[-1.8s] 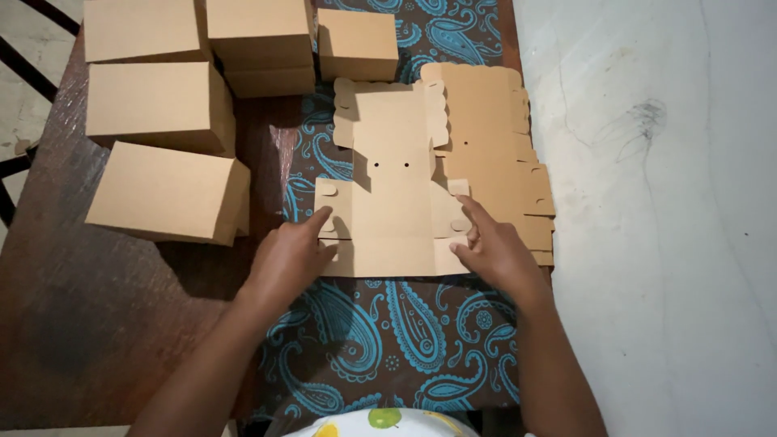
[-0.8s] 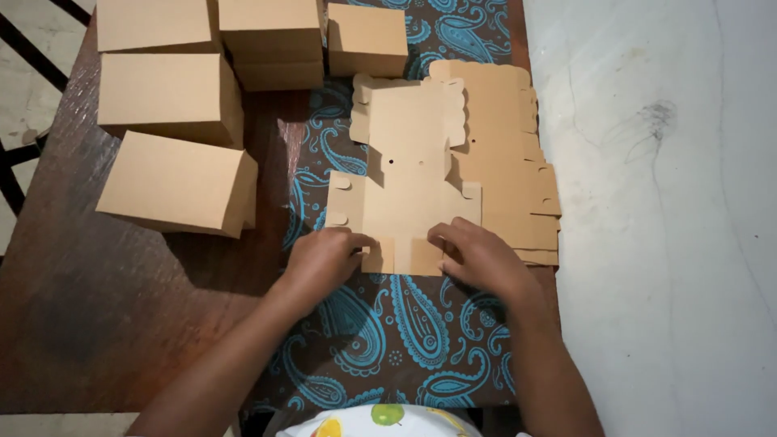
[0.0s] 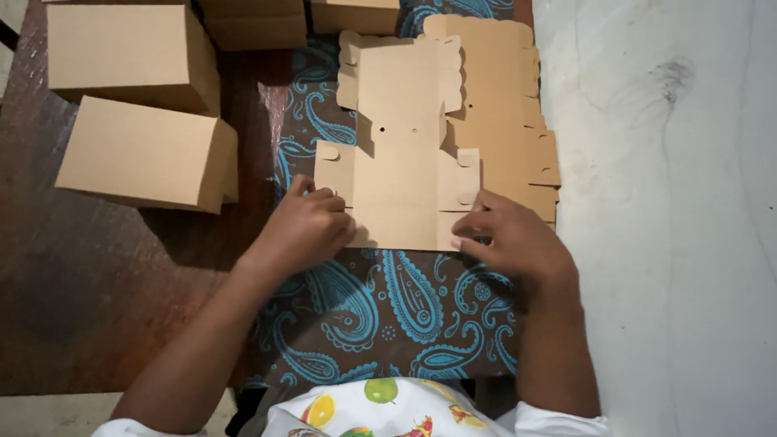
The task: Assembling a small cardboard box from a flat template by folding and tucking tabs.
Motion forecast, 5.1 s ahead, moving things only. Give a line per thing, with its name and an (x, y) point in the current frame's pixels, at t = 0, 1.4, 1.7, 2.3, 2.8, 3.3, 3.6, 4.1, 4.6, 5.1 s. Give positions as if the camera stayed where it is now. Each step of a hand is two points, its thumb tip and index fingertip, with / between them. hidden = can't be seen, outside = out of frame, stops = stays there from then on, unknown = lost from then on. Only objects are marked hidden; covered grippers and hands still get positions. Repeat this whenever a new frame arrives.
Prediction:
brown cardboard box template: (398, 144) (384, 181) (385, 184) (376, 185) (377, 183) (378, 184) stops
left hand: (354, 228)/(340, 233) (347, 209)/(352, 169) (364, 197)/(371, 167) (408, 114)/(414, 75) (415, 117)/(420, 85) (430, 145)/(433, 139) (424, 153)/(426, 148) (426, 157)/(430, 139) (428, 120)/(431, 104) (424, 139)/(435, 104)
right hand: (457, 243)/(458, 236) (412, 124)/(416, 85) (425, 92)/(405, 82) (430, 104)/(425, 77) (431, 107)/(436, 65) (446, 85)/(457, 68) (442, 88)/(447, 78) (447, 82)/(450, 80) (439, 99)/(427, 101) (440, 99)/(426, 103)

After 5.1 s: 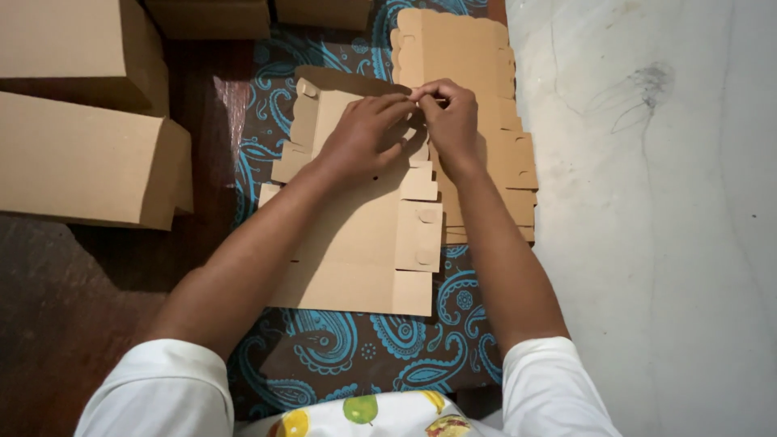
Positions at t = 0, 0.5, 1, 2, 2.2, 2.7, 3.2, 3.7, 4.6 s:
left hand: (407, 141)/(418, 103) (403, 135)/(417, 107) (403, 137)/(416, 102) (405, 131)/(415, 114) (403, 134)/(418, 114) (356, 88)/(356, 68) (314, 78)/(308, 55) (322, 71)/(324, 71) (299, 75)/(299, 68)
right hand: (423, 98)/(408, 102) (428, 101)/(428, 76) (421, 96)/(423, 85) (422, 100)/(423, 96) (419, 100)/(422, 95) (418, 107)/(420, 101) (354, 151)/(343, 115) (345, 168)/(332, 129) (338, 148)/(329, 92)

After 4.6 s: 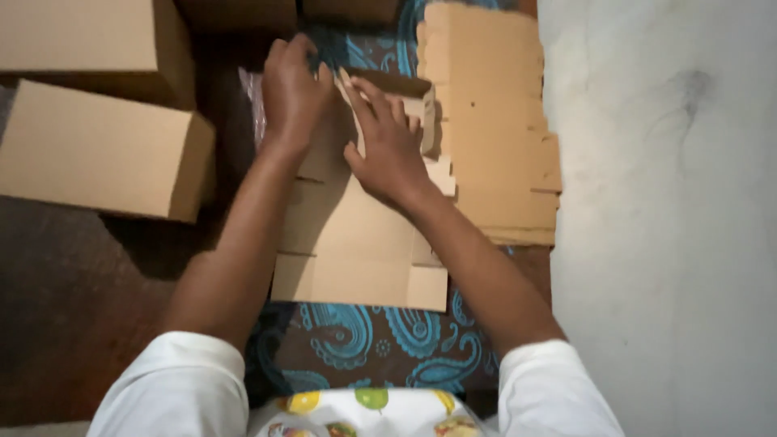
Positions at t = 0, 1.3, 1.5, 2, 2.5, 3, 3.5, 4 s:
brown cardboard box template: (370, 189) (366, 187) (366, 188) (368, 188) (357, 152) stops
left hand: (315, 68)/(314, 61) (333, 75)/(329, 70) (327, 73)/(334, 73) (331, 75)/(327, 82) (389, 143)/(382, 105) (390, 213)/(383, 112) (380, 196)/(391, 105) (408, 189)/(421, 142)
right hand: (352, 144)/(345, 87) (342, 146)/(338, 88) (340, 150)/(336, 92) (345, 155)/(338, 100) (428, 101)/(427, 87) (412, 129)/(409, 121) (414, 173)/(414, 169) (417, 172)/(416, 164)

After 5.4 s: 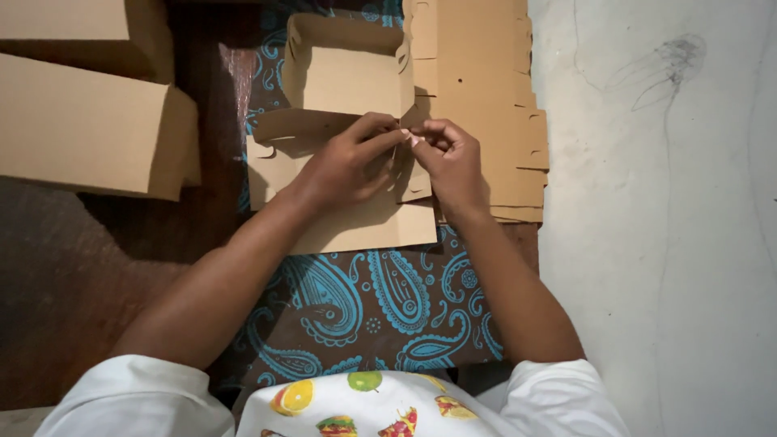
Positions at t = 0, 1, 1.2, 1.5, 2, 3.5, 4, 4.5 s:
left hand: (388, 165)/(407, 134) (395, 154)/(401, 135) (395, 155)/(402, 136) (397, 154)/(403, 135) (397, 153)/(401, 133) (294, 130)/(297, 118) (308, 162)/(300, 124) (271, 126)/(262, 96)
right hand: (408, 140)/(410, 126) (421, 139)/(427, 124) (414, 141)/(421, 132) (407, 141)/(414, 134) (410, 141)/(407, 131) (413, 146)/(412, 131) (298, 180)/(301, 129) (312, 175)/(311, 125)

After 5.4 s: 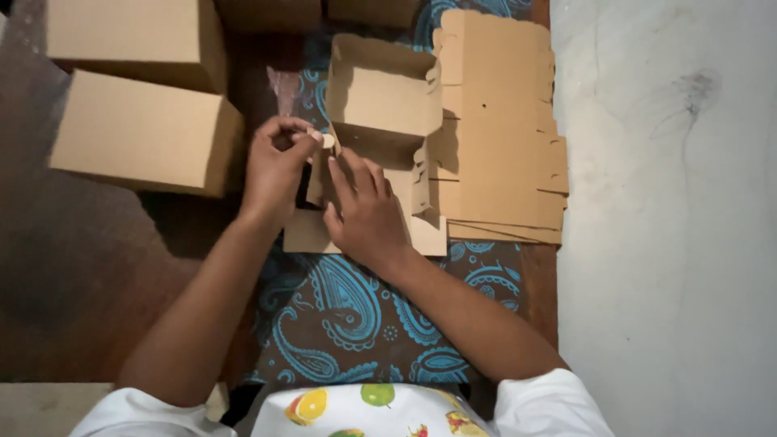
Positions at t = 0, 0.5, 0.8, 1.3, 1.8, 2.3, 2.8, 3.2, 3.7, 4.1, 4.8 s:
left hand: (319, 135)/(311, 125) (316, 136)/(311, 128) (321, 135)/(314, 127) (316, 131)/(311, 125) (315, 130)/(318, 122) (326, 131)/(322, 131) (327, 145)/(318, 137) (320, 152)/(316, 141) (362, 165)/(346, 173) (426, 250)/(423, 239) (421, 185)/(414, 188)
right hand: (334, 205)/(332, 159) (338, 208)/(331, 151) (332, 202)/(329, 153) (331, 201)/(329, 153) (334, 193)/(346, 149) (327, 199)/(348, 133) (331, 203)/(343, 137) (333, 209)/(339, 142) (405, 190)/(404, 161) (438, 196)/(435, 177) (429, 194)/(439, 156)

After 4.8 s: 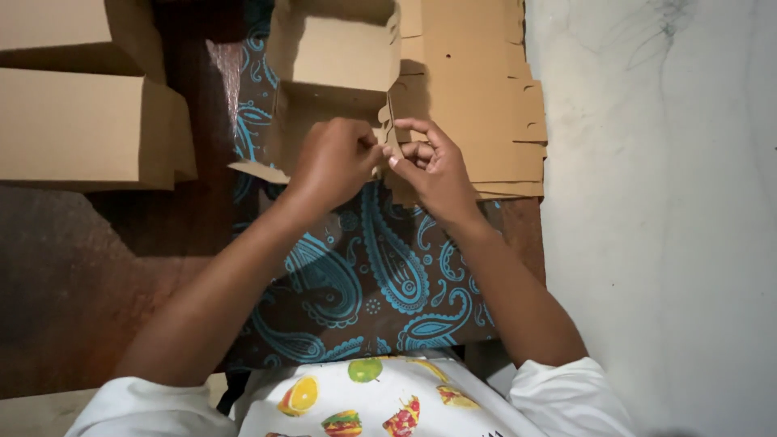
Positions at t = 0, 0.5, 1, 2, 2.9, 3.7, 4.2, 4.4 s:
brown cardboard box template: (331, 100) (328, 109) (334, 97) (334, 96) (338, 82) stops
left hand: (381, 151)/(376, 155) (390, 151)/(385, 143) (382, 147)/(389, 138) (388, 154)/(392, 139) (392, 156)/(395, 119) (375, 148)/(388, 126) (384, 156)/(391, 131) (387, 157)/(392, 133)
right hand: (390, 160)/(396, 117) (400, 149)/(411, 121) (400, 147)/(413, 127) (395, 147)/(410, 128) (406, 140)/(417, 131) (411, 141)/(413, 134) (402, 148)/(415, 137) (393, 151)/(406, 143)

